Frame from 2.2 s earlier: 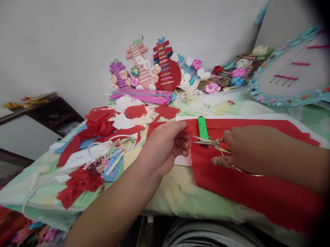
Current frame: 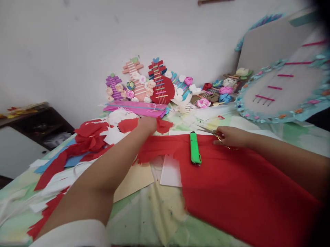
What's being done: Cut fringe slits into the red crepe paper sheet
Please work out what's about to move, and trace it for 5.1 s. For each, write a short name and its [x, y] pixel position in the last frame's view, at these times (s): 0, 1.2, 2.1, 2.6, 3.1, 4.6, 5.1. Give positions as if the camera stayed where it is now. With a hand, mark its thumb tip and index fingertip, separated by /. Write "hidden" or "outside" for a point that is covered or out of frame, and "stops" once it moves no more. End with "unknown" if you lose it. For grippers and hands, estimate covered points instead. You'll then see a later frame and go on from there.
gold-handled scissors: [218, 134] [200, 132] [196, 146] [196, 149] [196, 145] [288, 129] [270, 122]
green utility knife: [195, 148] [195, 148] [195, 148] [195, 148] [195, 148] [282, 136] [262, 125]
large red crepe paper sheet: [232, 182] hidden [214, 176] [218, 182] [212, 177] [212, 169] [212, 169]
right hand: [215, 142]/[220, 139] [196, 137]/[201, 133] [193, 159]/[199, 148] [194, 163]/[201, 151] [191, 156]/[198, 148] [282, 139]/[289, 142] unknown

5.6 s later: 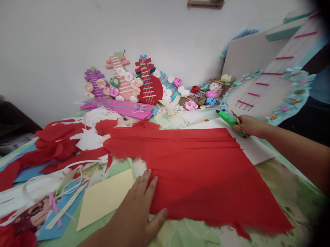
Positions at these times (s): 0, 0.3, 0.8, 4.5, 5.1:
gold-handled scissors: [239, 121] [232, 125] [243, 107] hidden hidden
green utility knife: [230, 121] [224, 123] [231, 109] hidden hidden
large red crepe paper sheet: [196, 172] [196, 172] [191, 164] [189, 165] [186, 169]
left hand: [162, 208]/[154, 179] [164, 211]/[167, 182] [205, 153]/[198, 140] [165, 205]/[158, 179] [163, 219]/[157, 186]
right hand: [234, 127]/[240, 128] [232, 134]/[236, 131] [233, 119]/[237, 116] unknown

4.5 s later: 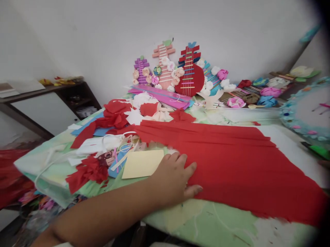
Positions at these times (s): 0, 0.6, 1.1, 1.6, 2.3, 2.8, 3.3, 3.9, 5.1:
green utility knife: hidden hidden [230, 135] [212, 119] [213, 124] [213, 122] [213, 118] [221, 129] [221, 121]
large red crepe paper sheet: [232, 163] [220, 164] stops
left hand: [202, 189]/[194, 166] [199, 200]/[193, 171] [200, 200]/[197, 169] [199, 200]/[197, 170] [195, 203]/[196, 175] [194, 202]/[190, 174] [199, 221]/[196, 191] [201, 232]/[197, 220] [195, 194]/[187, 172]

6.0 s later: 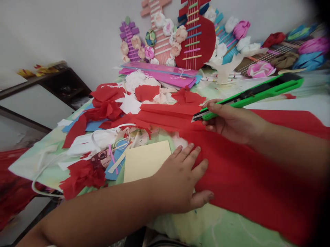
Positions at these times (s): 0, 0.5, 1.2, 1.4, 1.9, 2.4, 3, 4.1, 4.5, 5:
green utility knife: [249, 97] [240, 108] [230, 107] [230, 105] [230, 110] [226, 111] [228, 108] [231, 110] [227, 114] [230, 111]
right hand: [206, 107]/[205, 108] [204, 113]/[207, 112] [193, 125]/[190, 121] [192, 130]/[193, 127] [190, 133]/[194, 133] [191, 134]/[194, 132] [191, 132]/[195, 132] [192, 133]/[198, 132] [191, 136]/[197, 135] [192, 136]/[199, 134]

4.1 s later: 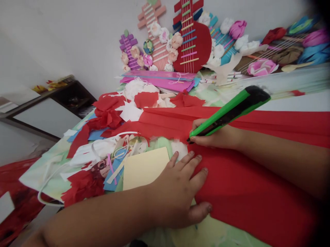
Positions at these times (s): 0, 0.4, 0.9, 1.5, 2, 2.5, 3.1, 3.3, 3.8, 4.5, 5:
green utility knife: [229, 113] [225, 117] [229, 114] [234, 109] [234, 115] [232, 109] [234, 112] [233, 117] [234, 109] [238, 111] [240, 115]
right hand: [190, 139]/[197, 138] [190, 142]/[196, 141] [191, 142]/[198, 139] [194, 138]/[200, 137] [194, 143]/[199, 141] [196, 139]/[202, 137] [196, 142]/[202, 139] [196, 143]/[202, 142] [199, 139]/[204, 137] [199, 139]/[205, 138] [200, 142]/[205, 141]

